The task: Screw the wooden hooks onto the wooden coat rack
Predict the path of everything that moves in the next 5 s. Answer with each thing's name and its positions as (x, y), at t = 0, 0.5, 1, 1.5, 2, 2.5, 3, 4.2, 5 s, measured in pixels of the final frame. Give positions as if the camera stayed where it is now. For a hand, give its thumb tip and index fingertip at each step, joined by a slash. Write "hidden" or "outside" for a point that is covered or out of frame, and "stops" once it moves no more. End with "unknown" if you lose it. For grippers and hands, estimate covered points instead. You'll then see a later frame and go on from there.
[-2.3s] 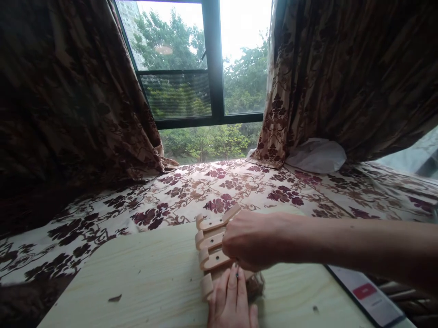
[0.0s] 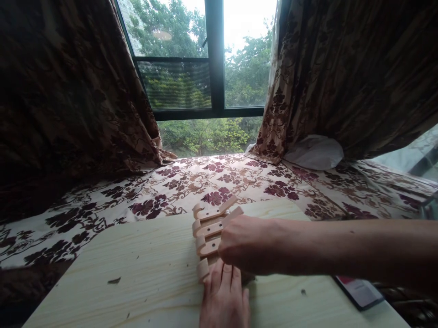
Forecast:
right hand: (236, 254)/(232, 259) (235, 251)/(234, 255) (232, 249)/(236, 252) (230, 247)/(237, 251) (241, 246)/(244, 255) (240, 245)/(242, 254) (243, 244)/(241, 249) (240, 245)/(243, 256) (243, 248)/(244, 251)

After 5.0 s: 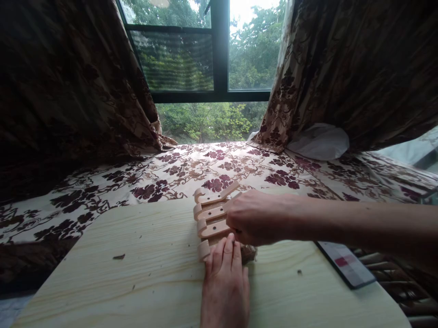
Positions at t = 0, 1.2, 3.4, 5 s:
black-handled screwdriver: (239, 231) (237, 230) (249, 221) (252, 224)
right hand: (244, 231)/(245, 234) (242, 230)/(244, 231) (241, 227)/(247, 224) (247, 226)/(250, 230)

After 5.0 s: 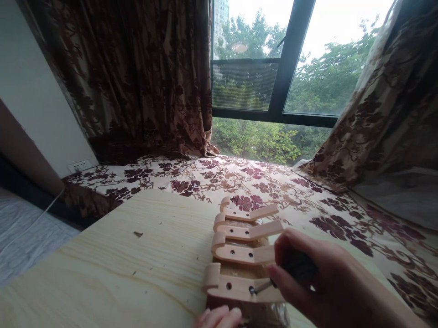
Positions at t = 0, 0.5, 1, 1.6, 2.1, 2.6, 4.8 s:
black-handled screwdriver: (291, 270) (293, 270) (285, 267) (278, 272) hidden hidden hidden
right hand: (281, 269)/(286, 278) (279, 268)/(288, 278) (278, 269)/(285, 279) (279, 286)/(265, 294) (268, 276)/(262, 286) (279, 274)/(279, 291) (274, 275)/(278, 275)

